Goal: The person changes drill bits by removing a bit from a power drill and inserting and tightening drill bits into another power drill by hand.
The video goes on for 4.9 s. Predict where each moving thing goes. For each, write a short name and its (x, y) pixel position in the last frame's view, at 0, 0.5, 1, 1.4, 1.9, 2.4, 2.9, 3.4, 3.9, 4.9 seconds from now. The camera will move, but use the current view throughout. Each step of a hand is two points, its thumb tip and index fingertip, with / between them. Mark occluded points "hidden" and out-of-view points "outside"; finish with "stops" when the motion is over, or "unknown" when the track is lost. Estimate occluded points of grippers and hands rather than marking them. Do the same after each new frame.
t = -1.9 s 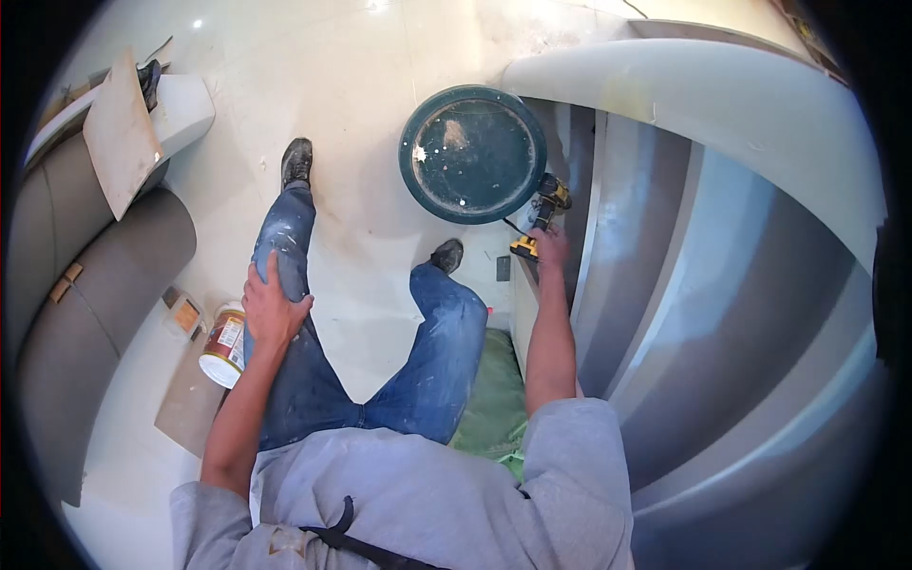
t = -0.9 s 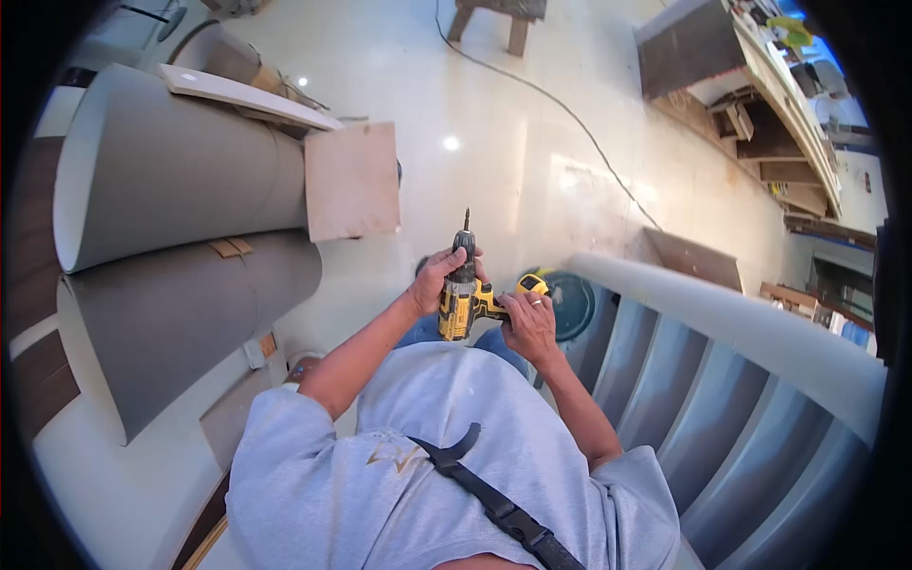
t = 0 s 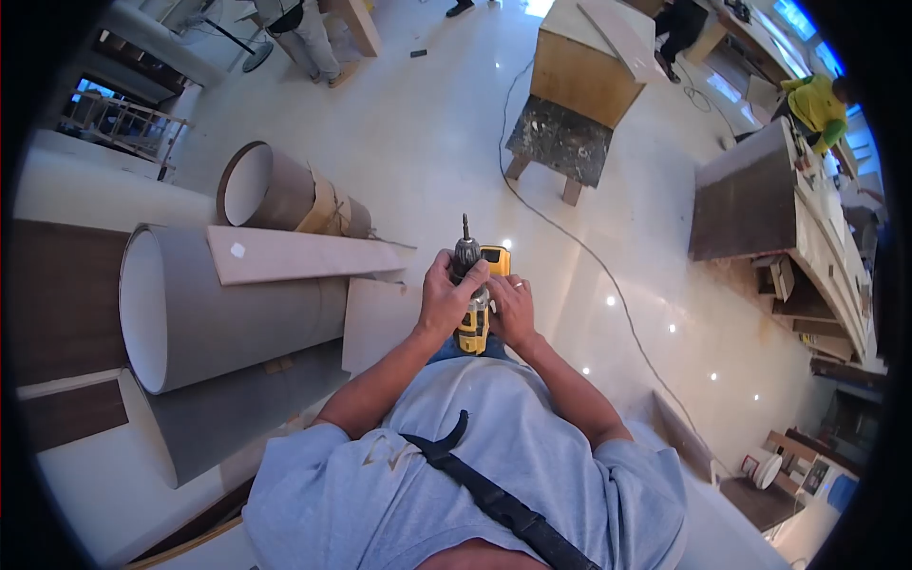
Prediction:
yellow and black cordless drill: (475, 302) (459, 124) outside outside outside outside outside outside outside outside
dark metal screwdriver bit: (465, 225) (414, 80) outside outside outside outside outside outside outside outside
left hand: (483, 262)/(472, 264) (438, 77)/(438, 87) outside outside outside outside outside outside outside outside
right hand: (490, 306)/(484, 279) (460, 137)/(460, 119) outside outside outside outside outside outside outside outside

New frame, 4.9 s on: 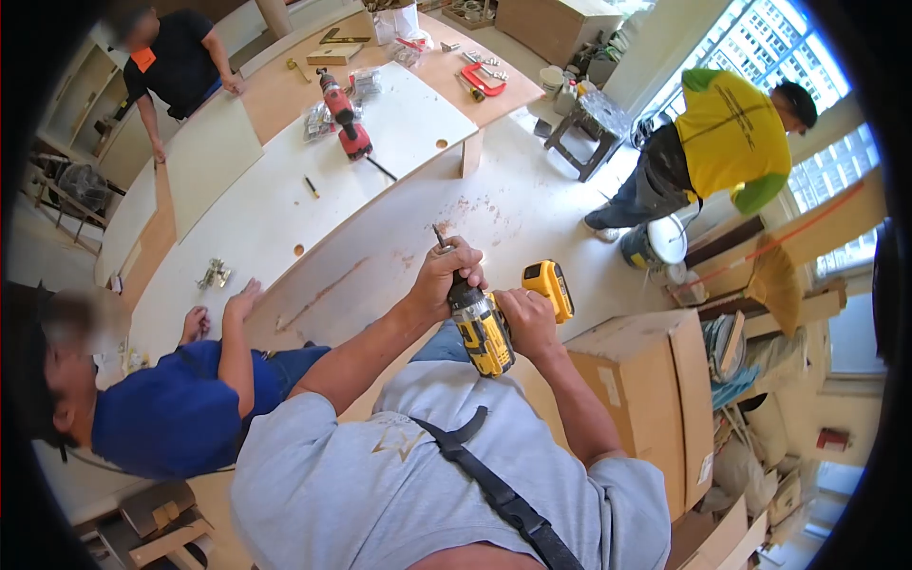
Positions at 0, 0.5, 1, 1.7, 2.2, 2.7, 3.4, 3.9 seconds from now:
yellow and black cordless drill: (486, 325) (483, 139) (455, 52) (454, 30) (439, 23) (436, 26) (434, 16) (433, 10)
dark metal screwdriver bit: (439, 237) (426, 76) hidden hidden (381, 18) (390, 26) (399, 3) outside
left hand: (474, 250)/(459, 262) (454, 83)/(444, 93) (400, 22)/(398, 35) (405, 8)/(404, 14) (372, 24)/(386, 15) (392, 25)/(392, 21) (403, 3)/(401, 5) outside
right hand: (499, 311)/(497, 298) (484, 152)/(480, 136) (449, 78)/(440, 68) (450, 55)/(439, 52) (439, 53)/(431, 55) (449, 54)/(423, 55) (450, 36)/(424, 37) (447, 28)/(424, 33)

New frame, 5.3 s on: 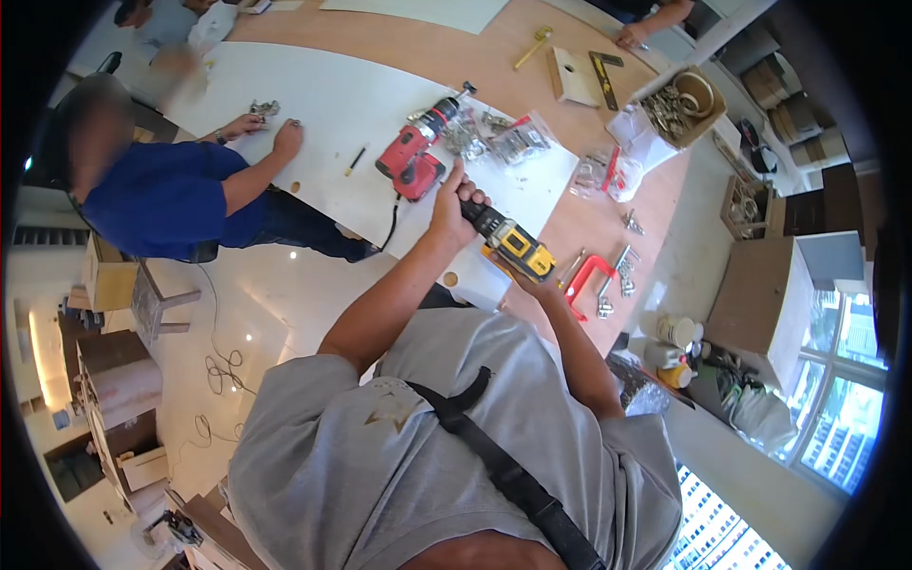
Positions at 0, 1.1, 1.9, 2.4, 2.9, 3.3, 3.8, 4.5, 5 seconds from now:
yellow and black cordless drill: (510, 244) (504, 251) (492, 262) (487, 264) (520, 246) (518, 242) (515, 243) stops
left hand: (457, 159)/(461, 181) (440, 220)/(447, 193) (454, 235)/(449, 229) (441, 248)/(441, 240) (450, 277)/(446, 265) (455, 284)/(444, 271) (443, 263)/(440, 241) (439, 259)/(432, 255) (449, 284)/(439, 275)
right hand: (492, 260)/(501, 246) (533, 245)/(538, 220) (467, 243)/(477, 236) (460, 244)/(471, 236) (456, 258)/(461, 244) (458, 260)/(463, 248) (456, 250)/(462, 241) (464, 247)/(463, 246) (459, 253)/(459, 244)

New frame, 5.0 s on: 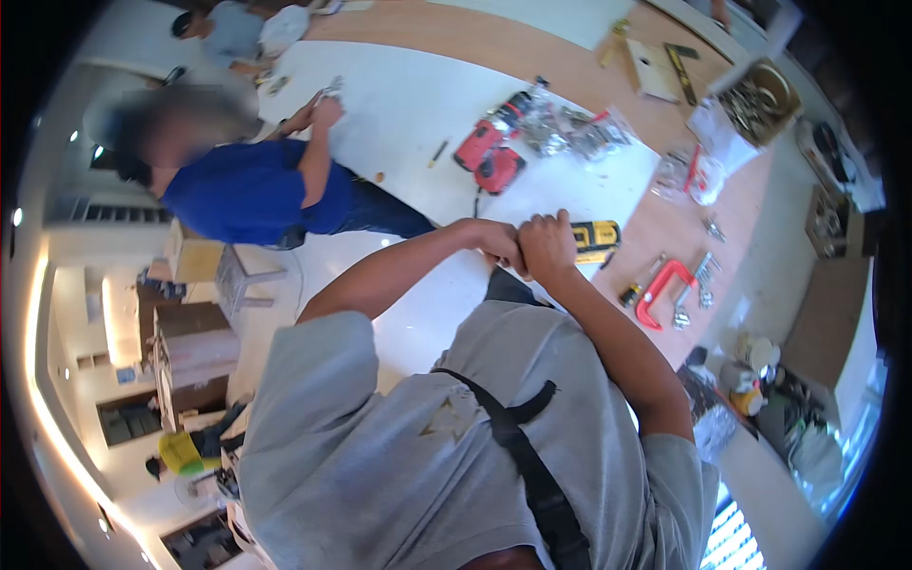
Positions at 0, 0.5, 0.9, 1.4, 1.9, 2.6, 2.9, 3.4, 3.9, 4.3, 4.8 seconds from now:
dark metal screwdriver bit: hidden (510, 231) (507, 232) (503, 234) (467, 219) (454, 200) (456, 199) (460, 204) (467, 201) (473, 207) hidden
left hand: (520, 279)/(511, 268) (521, 236)/(511, 253) (519, 242)/(520, 228) (503, 231)/(506, 232) (462, 219)/(464, 214) (451, 206)/(446, 192) (454, 206)/(436, 176) (460, 208)/(445, 175) (465, 204)/(460, 182) (469, 204)/(467, 190) (478, 215)/(483, 218)
right hand: (533, 248)/(533, 239) (537, 241)/(536, 236) (539, 237)/(538, 234) (540, 234)/(539, 233) (541, 233)/(539, 230) (540, 232)/(538, 231) (539, 232)/(538, 230) (539, 231)/(538, 229) (538, 231)/(537, 229) (538, 233)/(537, 229) (535, 252)/(542, 223)

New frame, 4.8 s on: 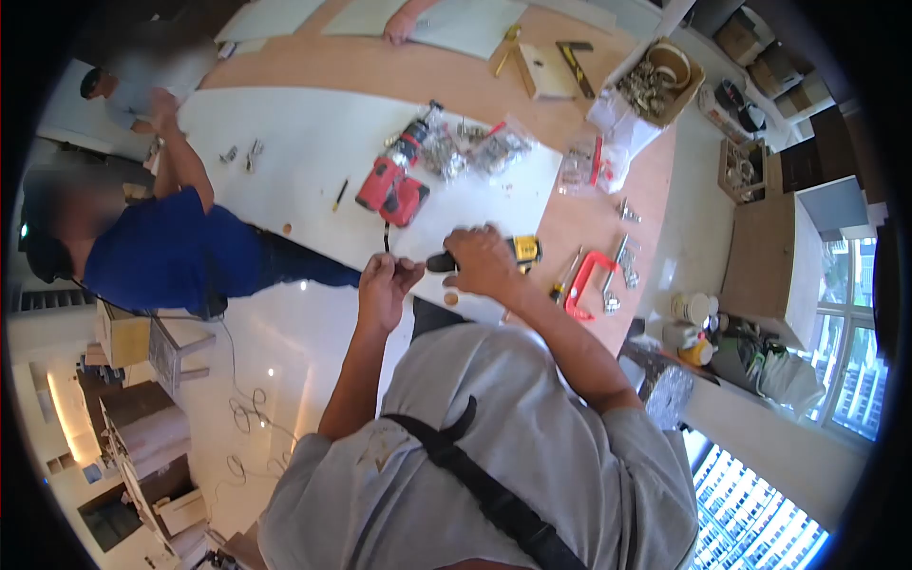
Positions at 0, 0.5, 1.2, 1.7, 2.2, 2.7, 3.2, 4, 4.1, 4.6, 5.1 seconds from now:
yellow and black cordless drill: (513, 252) (470, 259) (460, 262) (464, 261) (461, 261) (461, 261) (461, 258) (463, 254) (462, 251) (489, 94) (438, 67)
dark metal screwdriver bit: hidden hidden (414, 274) (414, 275) (397, 282) hidden hidden hidden hidden hidden hidden
left hand: (391, 257)/(397, 259) (436, 266)/(433, 261) (434, 263)/(427, 258) (434, 271)/(426, 270) (413, 277)/(403, 276) (352, 277)/(364, 282) (332, 262)/(350, 264) (346, 262)/(351, 262) (346, 262)/(352, 262) (349, 267)/(354, 266) (335, 266)/(350, 265)
right hand: (454, 281)/(455, 250) (481, 274)/(475, 242) (477, 275)/(473, 242) (478, 276)/(474, 242) (477, 275)/(475, 241) (476, 274)/(473, 240) (474, 271)/(473, 239) (483, 266)/(477, 239) (485, 262)/(480, 239) (502, 116)/(518, 87) (451, 76)/(458, 52)

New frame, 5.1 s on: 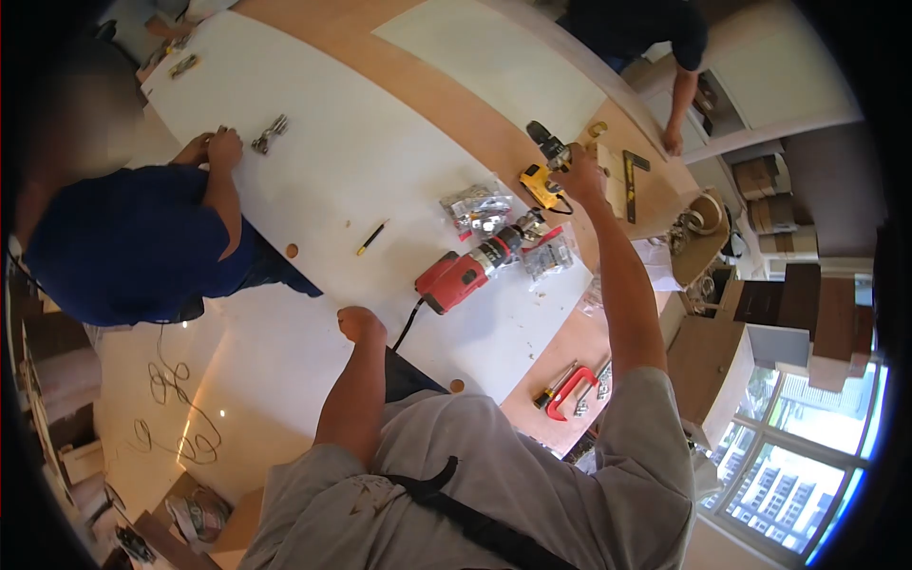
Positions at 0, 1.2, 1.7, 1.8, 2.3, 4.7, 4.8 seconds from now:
red and black cordless drill: (463, 274) (463, 274) (516, 308) (517, 323) (517, 339) (517, 355) (516, 367)
left hand: (341, 316)/(354, 315) (342, 317)/(352, 311) (340, 316)/(352, 312) (340, 317)/(353, 314) (340, 318)/(353, 313) (485, 345)/(500, 337) (517, 362)/(534, 363)
right hand: (554, 177)/(571, 153) (431, 279)/(452, 260) (504, 306)/(495, 294) (503, 321)/(498, 311) (492, 350)/(499, 344) (491, 356)/(496, 351) (491, 364)/(506, 345)

